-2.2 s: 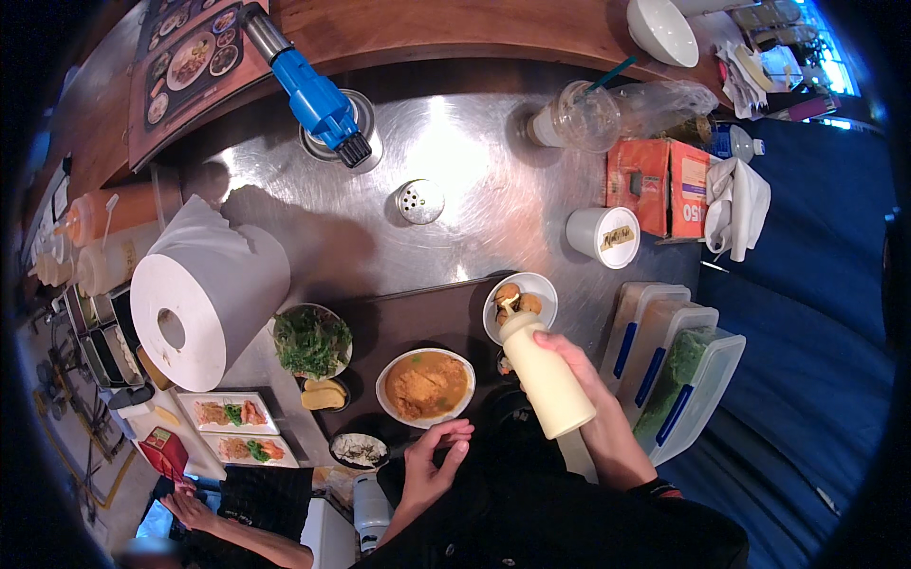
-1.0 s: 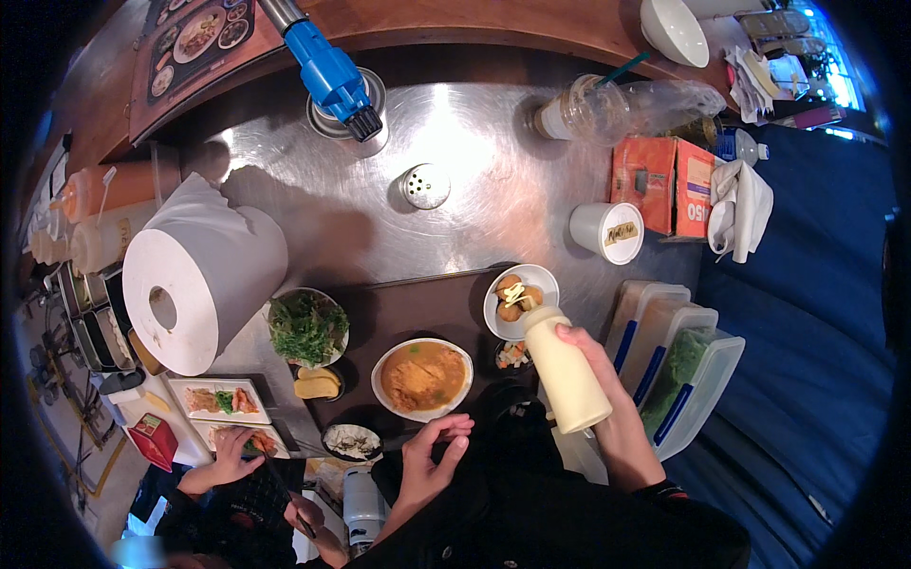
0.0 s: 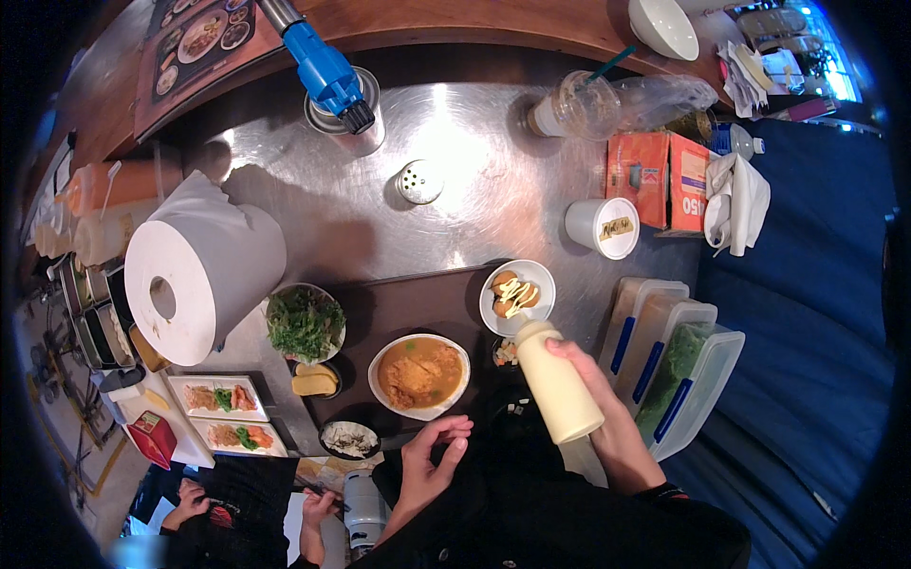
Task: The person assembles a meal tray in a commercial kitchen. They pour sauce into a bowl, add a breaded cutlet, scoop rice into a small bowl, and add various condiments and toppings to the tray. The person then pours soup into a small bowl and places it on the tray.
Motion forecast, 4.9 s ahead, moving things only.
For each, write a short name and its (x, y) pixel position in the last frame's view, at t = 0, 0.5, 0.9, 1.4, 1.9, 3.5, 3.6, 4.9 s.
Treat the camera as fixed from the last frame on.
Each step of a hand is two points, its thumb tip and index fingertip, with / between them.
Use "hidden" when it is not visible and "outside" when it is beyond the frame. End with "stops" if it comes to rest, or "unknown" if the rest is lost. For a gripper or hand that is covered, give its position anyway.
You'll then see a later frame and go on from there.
pale yellow mayonnaise squeeze bottle: (558, 381) (557, 377) (553, 398) (188, 451) (104, 249) (103, 260) stops
small dark sauce squeeze bottle: hidden hidden (98, 248) (98, 248) hidden (604, 398) (603, 417) (550, 308)
left hand: (464, 440)/(462, 418) (465, 447)/(463, 427) (484, 476)/(458, 435) (229, 410)/(162, 384) (114, 212)/(112, 211) (483, 525)/(472, 509) (479, 522)/(467, 507) (456, 473)/(449, 462)
right hand: (549, 339)/(529, 353) (552, 335)/(527, 351) (569, 377)/(532, 362) (209, 459)/(156, 413) (116, 269)/(108, 220) (616, 378)/(599, 351) (615, 381)/(598, 354) (560, 327)/(563, 285)

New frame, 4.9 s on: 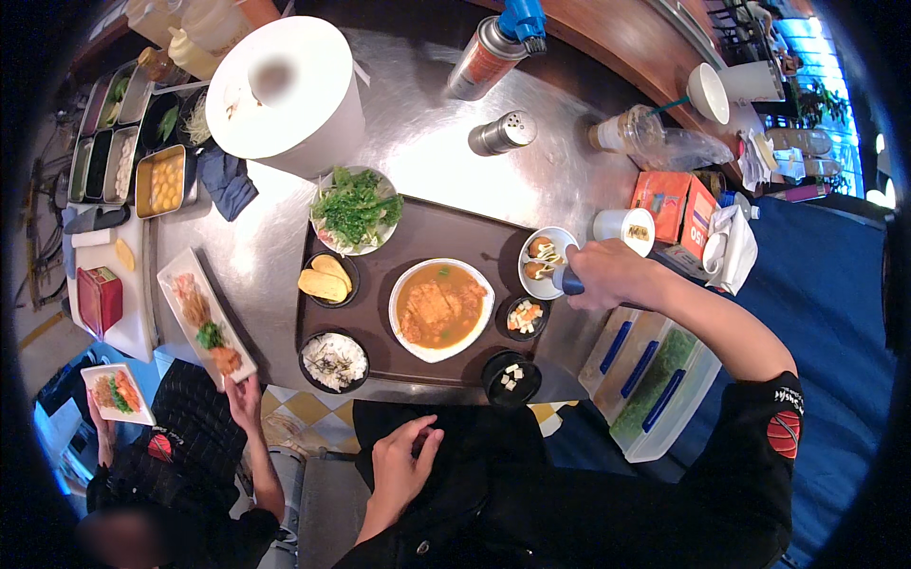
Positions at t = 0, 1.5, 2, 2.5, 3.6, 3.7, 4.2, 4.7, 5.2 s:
small dark sauce squeeze bottle: (575, 279) (582, 262) (594, 281) (599, 268) (80, 226) (89, 133) (173, 56) (163, 52) (163, 52)
white tub of shredded seaweed: (618, 229) (618, 229) (618, 229) (618, 229) (618, 229) (618, 229) (618, 229) (618, 229) (599, 256)
white round lid with label: (638, 230) (638, 230) (638, 230) (638, 230) (638, 230) (638, 230) (638, 230) (638, 230) (609, 272)
left hand: (439, 433)/(433, 420) (428, 439)/(426, 425) (427, 441)/(422, 428) (425, 440)/(420, 428) (144, 195)/(117, 185) (140, 122)/(117, 121) (196, 73)/(176, 71) (279, 328)/(284, 329) (462, 369)/(480, 303)
right hand: (577, 301)/(585, 267) (582, 288)/(596, 257) (590, 300)/(605, 270) (594, 295)/(608, 268) (466, 445)/(488, 390) (462, 440)/(483, 392) (419, 421)/(444, 391) (647, 254)/(678, 269) (581, 268)/(652, 251)

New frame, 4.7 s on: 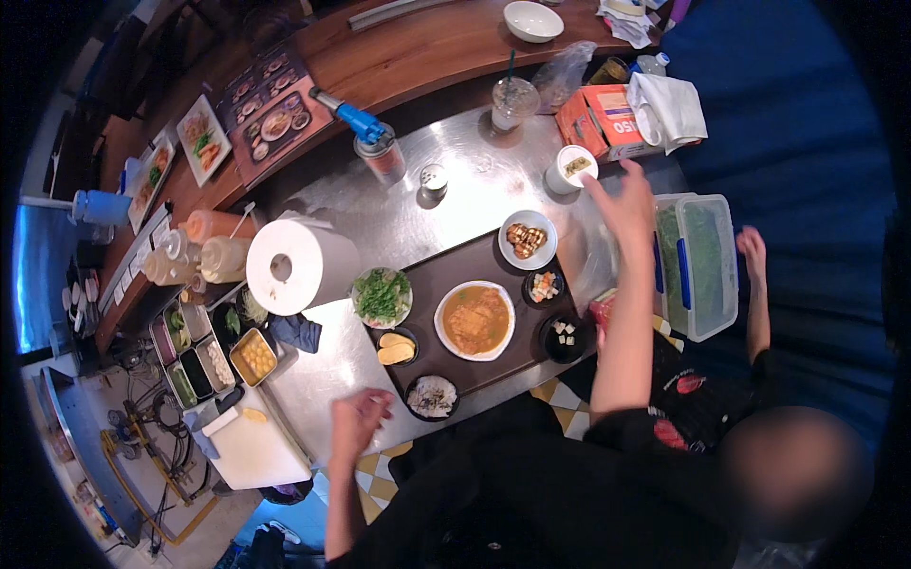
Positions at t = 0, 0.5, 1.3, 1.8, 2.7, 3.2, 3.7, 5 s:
white tub of shredded seaweed: (571, 172) (512, 227) (440, 462) (471, 421) (526, 268) (493, 238) (456, 265) (452, 325)
white round lid with label: (576, 165) (537, 227) (456, 433) (489, 378) (523, 214) (478, 201) (432, 228) (421, 291)
left hand: (380, 395)/(384, 395) (479, 350)/(453, 308) (444, 496)/(452, 443) (479, 426)/(481, 406) (542, 295)/(533, 231) (502, 261)/(483, 207) (472, 286)/(437, 238) (474, 346)/(431, 307)
right hand: (581, 182)/(622, 169) (507, 244)/(554, 190) (482, 446)/(475, 426) (472, 447)/(467, 440) (558, 286)/(553, 272) (566, 239)/(563, 231) (544, 237)/(539, 229) (551, 233)/(547, 225)

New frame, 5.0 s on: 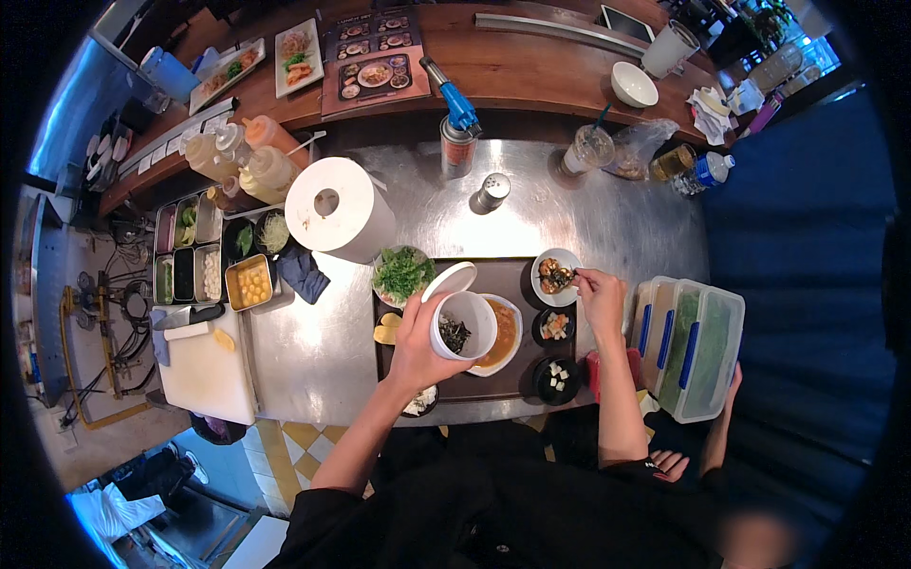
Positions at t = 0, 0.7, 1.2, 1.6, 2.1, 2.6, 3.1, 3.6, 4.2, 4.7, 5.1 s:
white tub of shredded seaweed: (464, 326) (477, 342) (378, 407) (395, 442) (433, 460) (330, 491) (212, 460) (151, 441) hidden hidden hidden
white round lid with label: (450, 282) (484, 286) (371, 356) (400, 394) (435, 411) (313, 473) (214, 454) (144, 429) hidden hidden hidden
left hand: (479, 353)/(455, 299) (491, 367)/(481, 301) (391, 418)/(371, 372) (409, 457)/(395, 418) (455, 476)/(436, 436) (353, 525)/(328, 459) (239, 489)/(221, 422) (174, 449)/(145, 411) (84, 442)/(66, 446) (140, 479)/(143, 480) (169, 512)/(170, 511)
right hand: (579, 279)/(578, 271) (484, 350)/(485, 336) (377, 412)/(374, 400) (389, 456)/(387, 451) (434, 488)/(440, 482) (338, 485)/(303, 451) (217, 490)/(186, 460) (149, 459)/(133, 437) unknown

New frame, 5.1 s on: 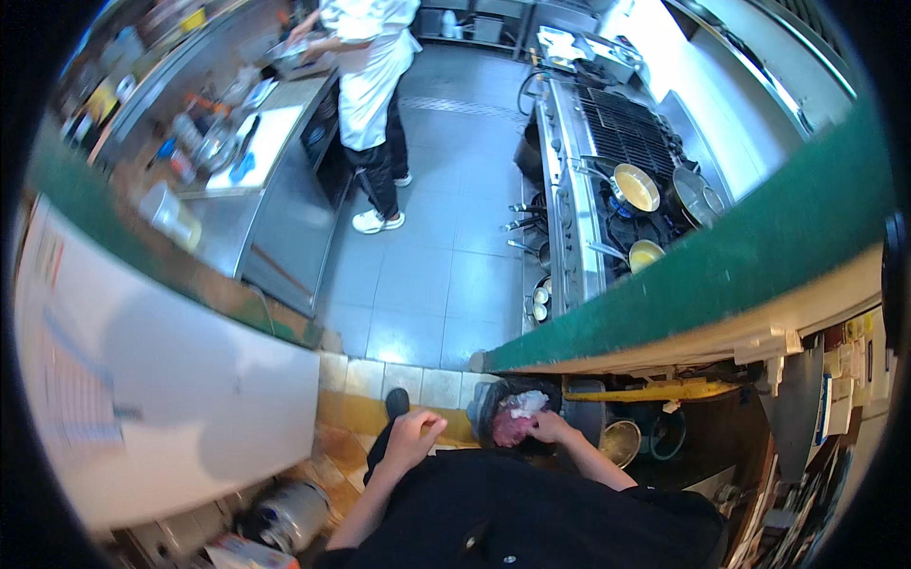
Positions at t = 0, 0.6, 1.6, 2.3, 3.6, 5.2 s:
steel pan of orange soup: (635, 186) (635, 186) (633, 184) (635, 187) (635, 187) (615, 164)
left hand: (442, 421)/(440, 416) (527, 207)/(531, 198) (512, 212)/(509, 210) (491, 181)/(484, 182) (536, 212)/(536, 213) (517, 144)/(516, 142)
right hand: (521, 432)/(530, 418) (478, 384)/(474, 397) (579, 198)/(569, 202) (580, 199)/(571, 205) (577, 194)/(571, 197) (553, 158)/(544, 161)

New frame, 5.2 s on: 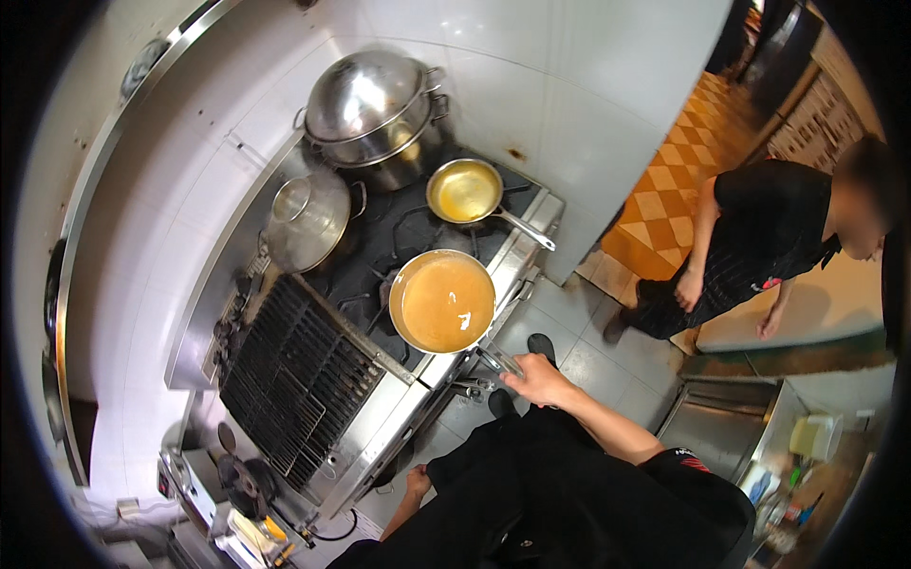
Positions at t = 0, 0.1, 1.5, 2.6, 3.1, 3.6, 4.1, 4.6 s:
steel pan of orange soup: (443, 302) (450, 305) (751, 170) (693, 21) outside outside outside outside
left hand: (433, 464)/(428, 468) (430, 460)/(426, 464) (642, 248)/(635, 247) (651, 72)/(647, 73) (633, 13)/outside (630, 11)/(613, 3) (634, 0)/outside outside
right hand: (505, 376)/(514, 381) (510, 384)/(520, 389) (758, 229)/(761, 243) (713, 44)/(717, 47) (679, 16)/(683, 18) (664, 6)/(668, 9) outside/(665, 1) outside

